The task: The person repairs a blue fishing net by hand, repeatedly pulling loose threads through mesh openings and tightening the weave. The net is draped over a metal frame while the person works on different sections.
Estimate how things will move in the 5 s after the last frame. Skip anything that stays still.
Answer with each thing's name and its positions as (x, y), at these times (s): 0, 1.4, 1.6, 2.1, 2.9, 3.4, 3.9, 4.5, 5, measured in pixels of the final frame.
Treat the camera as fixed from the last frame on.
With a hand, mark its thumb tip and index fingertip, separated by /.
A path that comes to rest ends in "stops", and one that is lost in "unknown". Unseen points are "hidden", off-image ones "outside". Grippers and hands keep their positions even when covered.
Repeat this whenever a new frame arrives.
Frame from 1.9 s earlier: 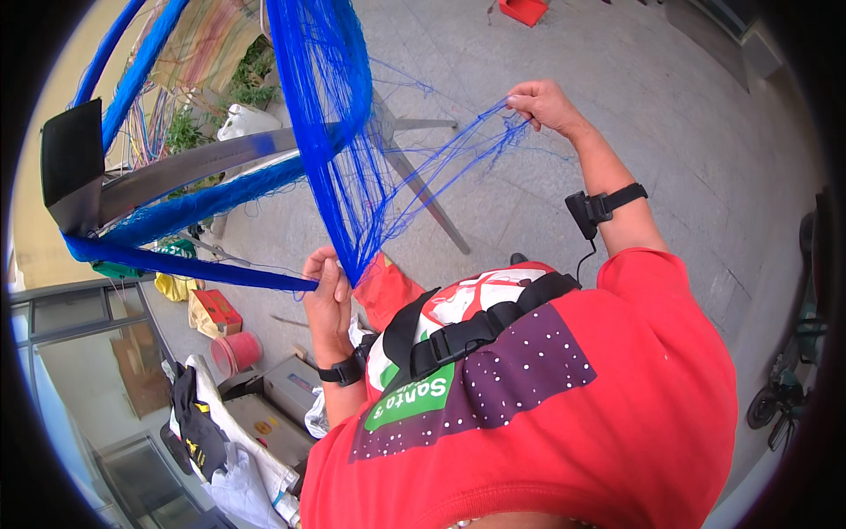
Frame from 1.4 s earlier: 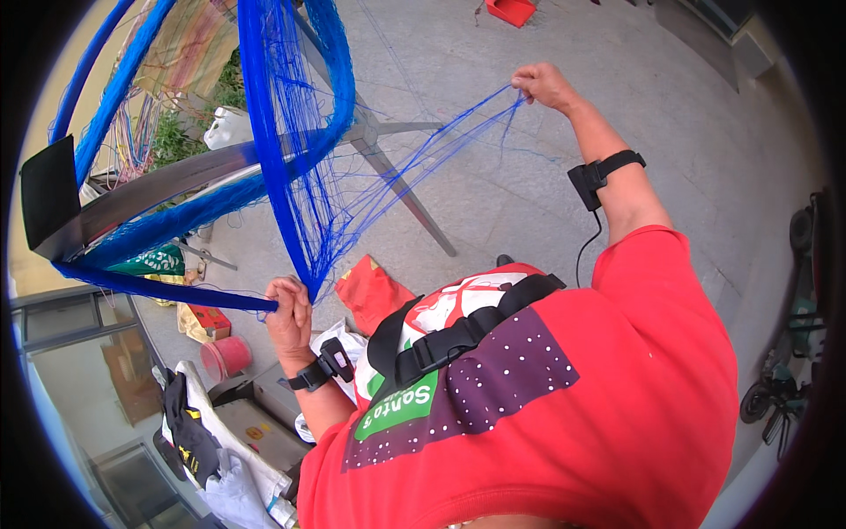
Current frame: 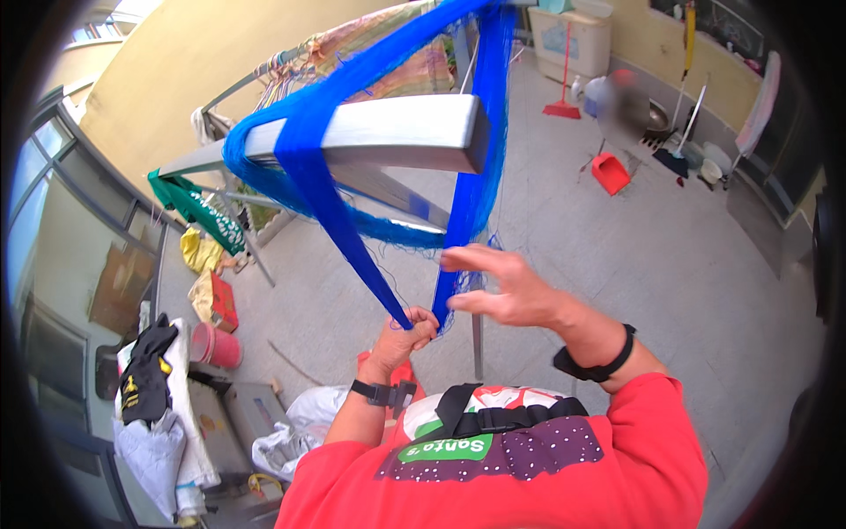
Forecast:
royal blue fishing net bundle: (317, 165) (440, 163) (430, 170) (431, 167) (433, 177) (433, 175) (431, 170) (439, 173) (428, 170)
left hand: (431, 325)/(433, 324) (422, 311)/(442, 312) (423, 321)/(442, 333) (436, 329)/(454, 347) (436, 327)/(453, 347) (463, 331)/(468, 321) (473, 340)/(482, 334) (473, 342)/(486, 332) (462, 331)/(472, 317)
right hand: (463, 303)/(451, 255) (432, 331)/(421, 307) (440, 335)/(423, 308) (469, 314)/(456, 304) (498, 232)/(498, 243) (545, 255)/(541, 271) (530, 251)/(524, 261) (526, 161)/(526, 166) (582, 177)/(578, 183)

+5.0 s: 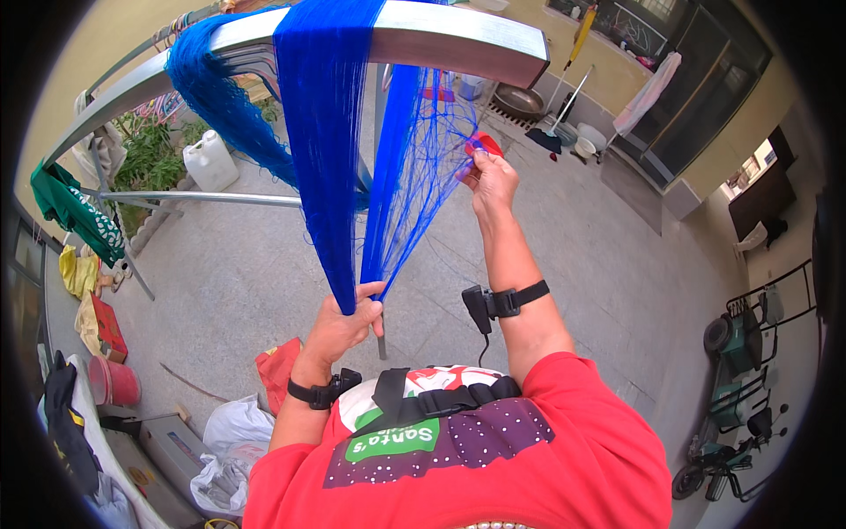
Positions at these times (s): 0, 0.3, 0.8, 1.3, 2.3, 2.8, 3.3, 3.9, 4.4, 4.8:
royal blue fishing net bundle: (328, 143) (325, 144) (330, 141) (327, 140) (322, 139) (309, 134) (304, 140) (301, 141) (307, 136) (317, 139)
left hand: (380, 305)/(384, 290) (376, 306)/(378, 286) (389, 310)/(392, 294) (386, 306)/(388, 285) (406, 319)/(413, 291) (409, 321)/(415, 291) (410, 330)/(421, 308) (406, 325)/(415, 311) stops
right hand: (478, 149)/(474, 155) (488, 144)/(479, 147) (428, 108)/(427, 130) (462, 110)/(463, 117) (488, 54)/(487, 58) (498, 37)/(493, 36) (508, 58)/(506, 62) (523, 125)/(523, 127) (437, 159)/(429, 191) (437, 138)/(432, 147)

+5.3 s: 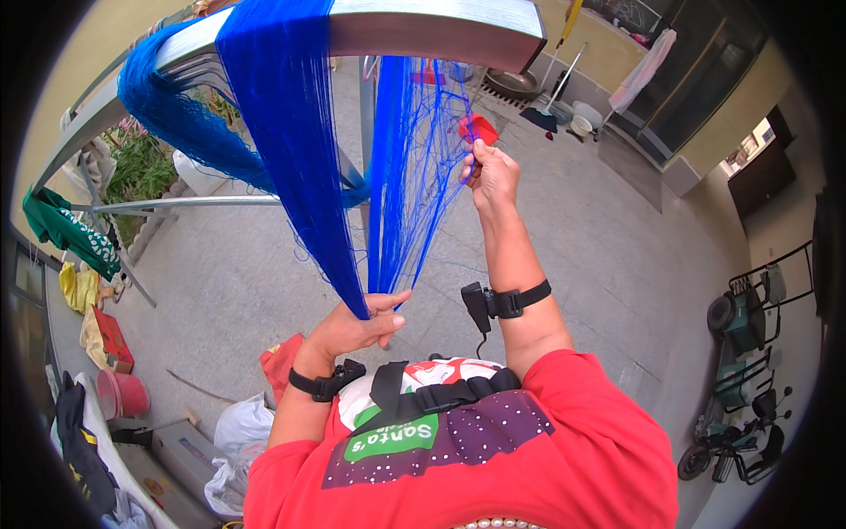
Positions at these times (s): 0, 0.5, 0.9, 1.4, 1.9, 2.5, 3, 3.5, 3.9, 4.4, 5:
royal blue fishing net bundle: (297, 139) (294, 142) (307, 145) (320, 145) (318, 140) (314, 145) (314, 142) (323, 140) (307, 140) (294, 136) (267, 154)
left hand: (403, 321)/(412, 295) (412, 328)/(420, 300) (414, 326)/(422, 303) (412, 322)/(419, 299) (410, 317)/(418, 298) (397, 310)/(390, 273) (400, 311)/(394, 274) (399, 310)/(392, 274) (397, 308)/(389, 271) (391, 306)/(381, 272) (384, 304)/(375, 273)
right hand: (478, 138)/(473, 148) (484, 149)/(481, 159) (450, 137)/(446, 143) (406, 120)/(409, 128) (471, 134)/(472, 139) (446, 147)/(448, 153) (436, 112)/(444, 100) (417, 104)/(418, 105) (501, 127)/(492, 124) (636, 194)/(632, 192) (638, 295)/(636, 296)

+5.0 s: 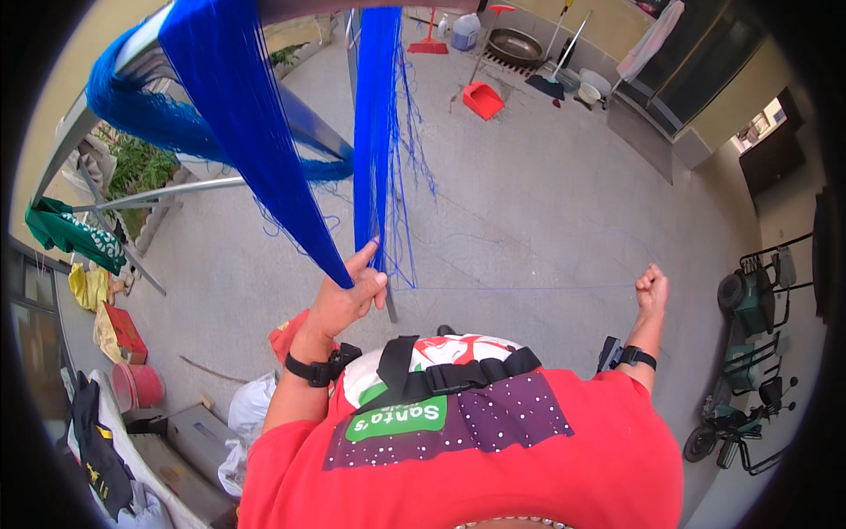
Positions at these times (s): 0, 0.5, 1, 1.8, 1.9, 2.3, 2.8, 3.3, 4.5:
royal blue fishing net bundle: (258, 132) (259, 144) (269, 173) (281, 180) (281, 179) (287, 178) (268, 181) (292, 104) (314, 131)
left hand: (383, 277)/(374, 245) (380, 278)/(373, 245) (357, 280)/(355, 255) (362, 288)/(365, 309) (364, 288)/(365, 308) (350, 297)/(362, 311) (298, 301)/(315, 242) (330, 298)/(348, 301) (307, 270)/(339, 234)
right hand: (648, 267)/(646, 268) (450, 216)/(451, 218) (401, 249)/(402, 253) (402, 236)/(402, 227) (388, 251)/(387, 246) (424, 260)/(422, 261) (447, 262)/(434, 255) (435, 243)/(424, 235) (345, 292)/(332, 287)

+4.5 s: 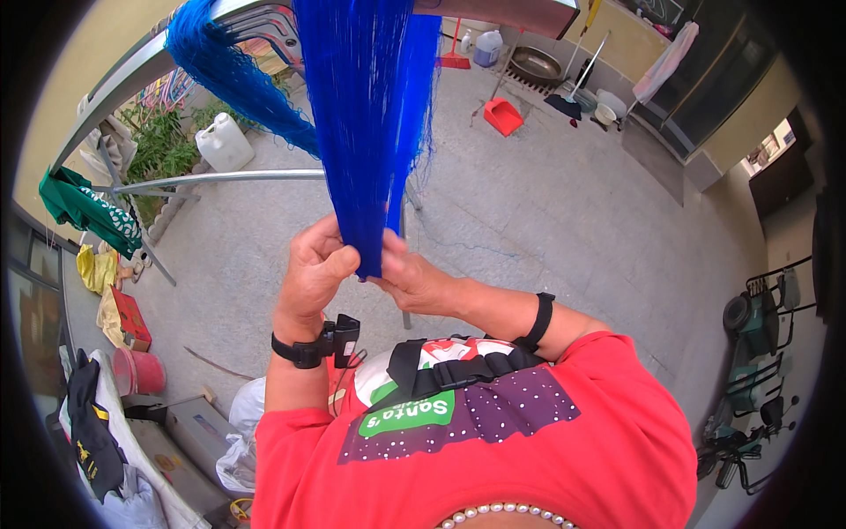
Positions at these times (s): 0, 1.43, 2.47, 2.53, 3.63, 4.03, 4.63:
royal blue fishing net bundle: (362, 126) (326, 120) stops
left hand: (351, 251)/(380, 223) (350, 289)/(366, 293) (371, 292)/(382, 308) (373, 292)/(384, 307) (336, 270)/(361, 285) (352, 289)/(366, 298) (392, 295)/(395, 291)
right hand: (375, 283)/(364, 278) (452, 180)/(455, 195) (444, 179)/(434, 200) (429, 175)/(420, 196) (458, 166)/(458, 178) (458, 165)/(457, 184) (472, 170)/(471, 195)

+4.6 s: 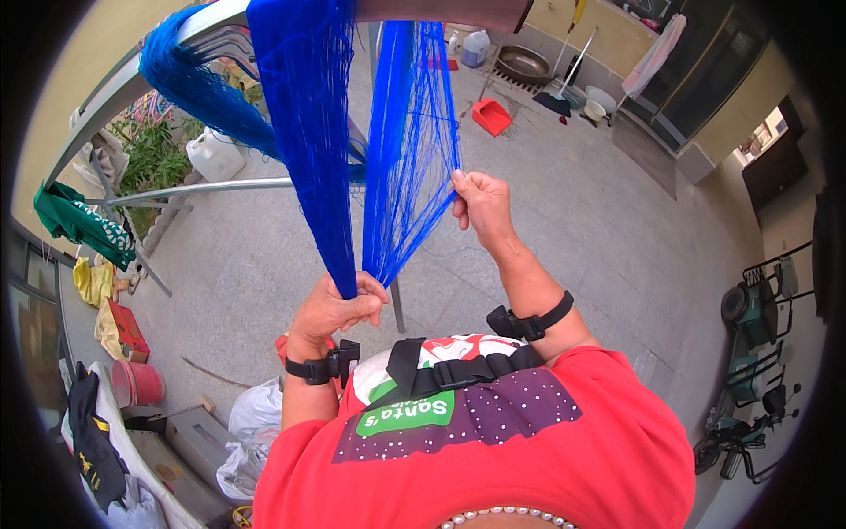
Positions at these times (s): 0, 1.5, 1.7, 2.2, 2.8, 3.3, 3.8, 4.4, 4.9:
royal blue fishing net bundle: (313, 132) (397, 102) (393, 128) (366, 127) (368, 97) (341, 97) (401, 102) (336, 92) (290, 84)
left hand: (380, 301)/(383, 297) (373, 279)/(377, 285) (364, 279)/(373, 284) (347, 275)/(360, 286) (354, 263)/(367, 267) (341, 276)/(354, 279) (358, 281)/(369, 290) (369, 277)/(378, 286) (411, 262)/(419, 274)
right hand: (456, 173)/(456, 199) (375, 226)/(367, 213) (376, 221)/(371, 211) (346, 202)/(336, 209) (375, 212)/(368, 216) (360, 247)/(357, 252) (374, 247)/(368, 254) (538, 384)/(539, 392) (524, 397)/(524, 396)

